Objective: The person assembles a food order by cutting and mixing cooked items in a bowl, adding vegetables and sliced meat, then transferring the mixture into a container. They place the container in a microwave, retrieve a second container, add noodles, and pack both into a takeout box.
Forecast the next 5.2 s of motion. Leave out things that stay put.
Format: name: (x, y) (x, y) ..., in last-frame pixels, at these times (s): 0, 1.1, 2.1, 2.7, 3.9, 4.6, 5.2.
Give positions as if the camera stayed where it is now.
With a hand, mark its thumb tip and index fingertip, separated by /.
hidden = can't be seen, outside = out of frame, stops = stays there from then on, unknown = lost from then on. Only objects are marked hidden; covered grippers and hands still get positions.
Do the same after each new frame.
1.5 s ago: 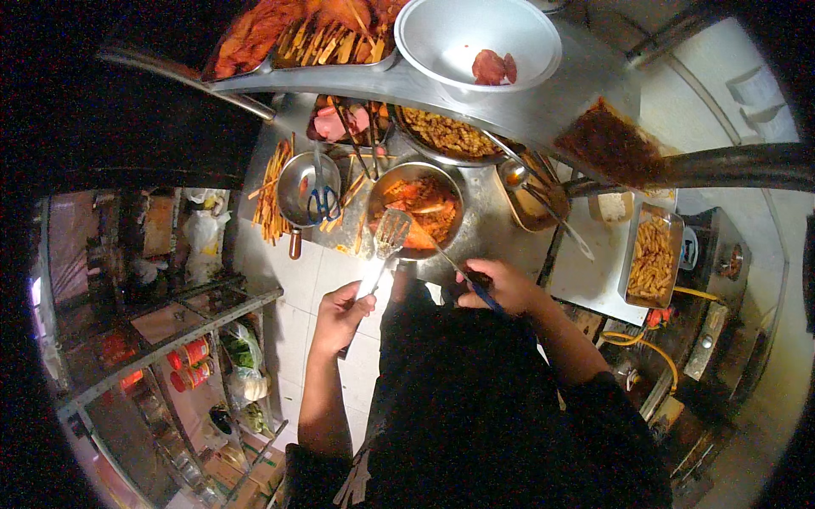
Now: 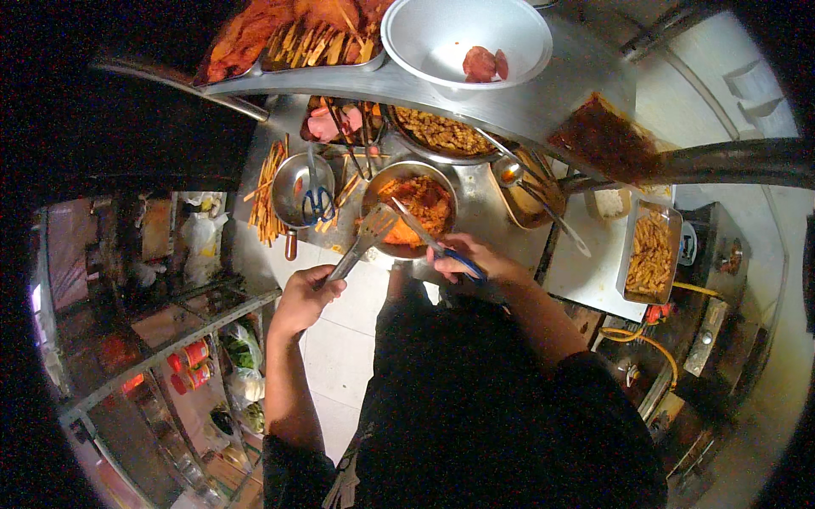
slotted metal tongs: (357, 249) (362, 263) (357, 268) (356, 262) (355, 269) (263, 122) (364, 255)
dark-handled kitchen scissors: (439, 248) (446, 255) (453, 260) (460, 263) (455, 266) (487, 254) (492, 233)
left hand: (342, 284)/(341, 285) (352, 299)/(354, 293) (349, 306)/(350, 299) (349, 302)/(350, 292) (345, 305)/(347, 292) (264, 142)/(269, 147) (375, 274)/(389, 261)
right hand: (436, 266)/(434, 263) (441, 284)/(449, 262) (450, 291)/(459, 269) (456, 294)/(463, 271) (451, 299)/(456, 275) (474, 275)/(483, 258) (409, 303)/(411, 274)

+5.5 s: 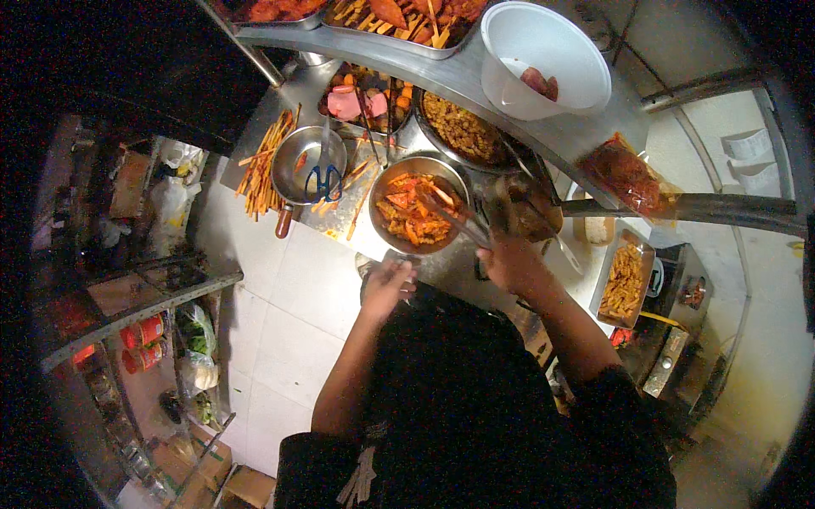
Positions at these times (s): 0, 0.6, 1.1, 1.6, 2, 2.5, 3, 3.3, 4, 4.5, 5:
slotted metal tongs: (469, 225) (464, 223) (467, 217) hidden hidden hidden hidden hidden hidden (472, 246) (462, 244)
left hand: (403, 262)/(402, 264) (411, 251)/(412, 261) (405, 254)/(409, 263) (353, 162)/(355, 165) (391, 209)/(377, 194) (414, 247)/(408, 211) (457, 267)/(478, 237) (406, 257)/(400, 218) (362, 228)/(354, 213) (316, 203)/(310, 189) (339, 131)/(339, 122)
right hand: (489, 259)/(491, 229) (486, 254)/(484, 225) (484, 250)/(483, 215) (456, 274)/(456, 260) (482, 263)/(480, 239) (486, 262)/(482, 240) (484, 265)/(478, 245) (485, 268)/(481, 245) (488, 286)/(488, 265) (483, 294)/(490, 276) (467, 283)/(483, 261)

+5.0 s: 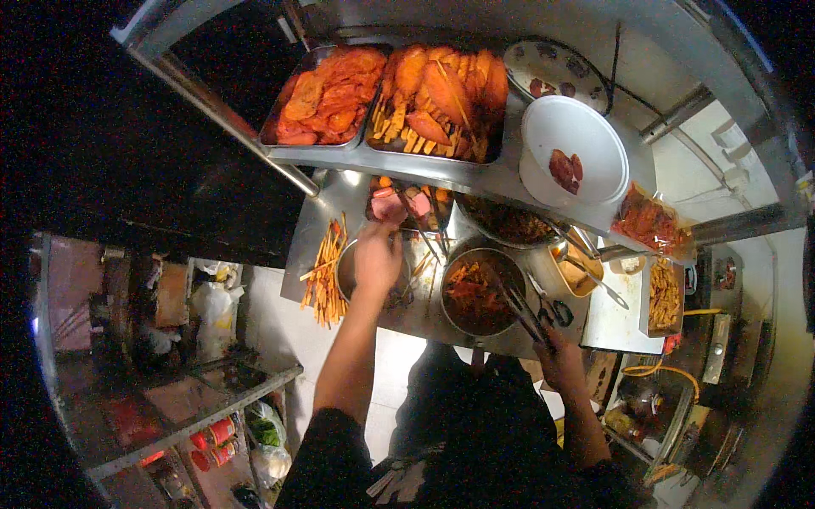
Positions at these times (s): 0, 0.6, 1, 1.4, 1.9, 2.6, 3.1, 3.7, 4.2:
steel saucepan of mixed food: (483, 291) (483, 291) (483, 291) (483, 291) (483, 291) (483, 291) (472, 289) (371, 391) (285, 438)
slotted metal tongs: (525, 314) (500, 332) (500, 332) (500, 332) (500, 332) (500, 332) (500, 332) (405, 401) (317, 471)
dark-handled kitchen scissors: (548, 305) (550, 307) (552, 325) (517, 339) (518, 334) (522, 339) (547, 301) (494, 358) hidden
brown meatball: hidden hidden (429, 266) (464, 303) (472, 305) (478, 306) hidden hidden hidden
left hand: (394, 238)/(391, 229) (410, 182)/(401, 171) (422, 272)/(420, 259) (466, 315)/(456, 298) (471, 313)/(467, 298) (473, 316)/(467, 302) (468, 336)/(475, 344) (383, 437)/(393, 439) (318, 465)/(323, 462)
right hand: (536, 347)/(545, 324) (544, 333)/(556, 320) (546, 341)/(550, 312) (519, 364)/(518, 339) (519, 356)/(523, 338) (515, 365)/(517, 347) (539, 326)/(549, 301) (446, 425)/(431, 394) (225, 372)/(223, 359)

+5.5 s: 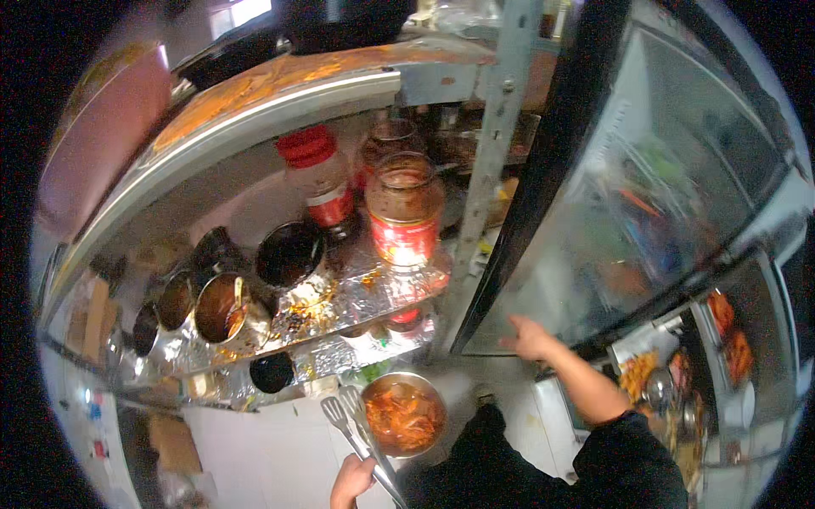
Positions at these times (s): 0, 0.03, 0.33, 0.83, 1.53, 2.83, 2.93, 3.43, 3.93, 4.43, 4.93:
steel saucepan of mixed food: (401, 414) (401, 414) (445, 402) (560, 306) (586, 200) (594, 208) (592, 208) (585, 211) stops
slotted metal tongs: (363, 445) (360, 445) (400, 413) (521, 302) (550, 175) (555, 178) (553, 179) (544, 183) (538, 186) (546, 180) (544, 178)
glass refrigerator door: (637, 204) (635, 210) (692, 349) (701, 400) (668, 184) stops
bunch of bok choy pieces: hidden hidden hidden hidden (665, 156) (621, 179) (604, 183) stops
handful of pink sausage slices: hidden hidden hidden hidden hidden (683, 140) (684, 147) (684, 175) (685, 185) (702, 167) (612, 187)
left hand: (376, 461)/(379, 469) (372, 461)/(374, 470) (399, 434)/(392, 447) (517, 317)/(507, 326) (544, 187)/(544, 194) (546, 190)/(548, 196) (545, 190)/(549, 197) (540, 194)/(543, 200) (530, 197)/(534, 210) (537, 190)/(544, 202) (541, 192)/(547, 202)
right hand: (501, 337)/(513, 317) (501, 355)/(514, 331) (511, 459)/(519, 451) (542, 479)/(550, 482) (672, 150)/(673, 145) (650, 147)/(654, 149) (668, 144)/(669, 147) (677, 175)/(678, 177) (678, 181)/(680, 183) (687, 152)/(692, 161) (630, 151)/(628, 149)

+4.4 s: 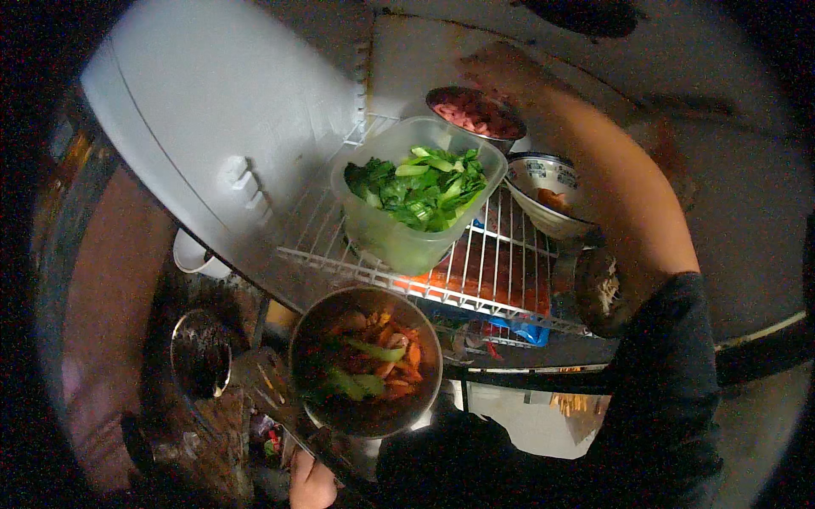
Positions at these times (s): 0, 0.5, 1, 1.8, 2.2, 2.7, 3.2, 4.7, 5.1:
steel saucepan of mixed food: (365, 361) (381, 384) (377, 369) (390, 372) (393, 375) (400, 373) (385, 378) (396, 388) (396, 388)
slotted metal tongs: (295, 420) (298, 439) (304, 436) (318, 444) (325, 442) (328, 439) (308, 446) (315, 443) (352, 457)
glass refrigerator door: (535, 414) (535, 414) (535, 414) (535, 414) (535, 414) (535, 414) (535, 414) (666, 413) (637, 295)
handful of pink sausage slices: (490, 79) (380, 366) stops
leafy bok choy piece: hidden hidden (430, 134) (406, 373) stops
small bok choy stalk: hidden hidden hidden hidden hidden (407, 164) (415, 180) hidden hidden
left hand: (309, 444)/(327, 434) (319, 453)/(333, 441) (326, 458)/(334, 444) (349, 479)/(356, 465) (341, 481)/(346, 463) (359, 490)/(354, 475) (342, 459)/(343, 449) (333, 442)/(339, 443) (360, 468)/(366, 460)
right hand: (445, 79)/(462, 84) (358, 349)/(345, 330) (431, 131)/(432, 133) (446, 201)/(419, 180) (431, 339)/(417, 337) (425, 209)/(436, 196) (504, 147)/(492, 139) (556, 473)/(549, 473) (549, 462)/(544, 463)

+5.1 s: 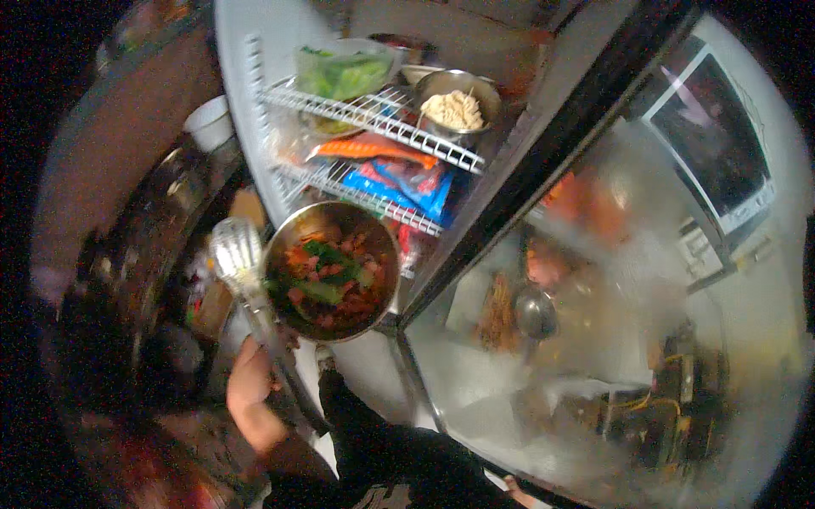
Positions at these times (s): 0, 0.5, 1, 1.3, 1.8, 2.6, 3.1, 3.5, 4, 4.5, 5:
steel saucepan of mixed food: (331, 271) (376, 454) outside outside (560, 362) (560, 340) stops
slotted metal tongs: (265, 324) (334, 497) outside outside (598, 373) (588, 342) (594, 339) (591, 338) (589, 338) (591, 342) (598, 351)
glass refrigerator door: (599, 293) (592, 321) (358, 390) (382, 356) hidden hidden hidden hidden hidden hidden hidden
left hand: (267, 337)/(277, 337) outside/(360, 508) outside outside (555, 394)/(552, 404) (559, 368)/(550, 375) (559, 368)/(552, 378) stops
right hand: (471, 451)/(467, 453) (490, 467)/(500, 454) outside/(365, 508) outside (609, 390)/(607, 382) (598, 344)/(605, 349) (609, 347)/(603, 332) (605, 350)/(601, 335) (605, 351)/(602, 343) (601, 351)/(597, 345) (616, 352)/(609, 340)

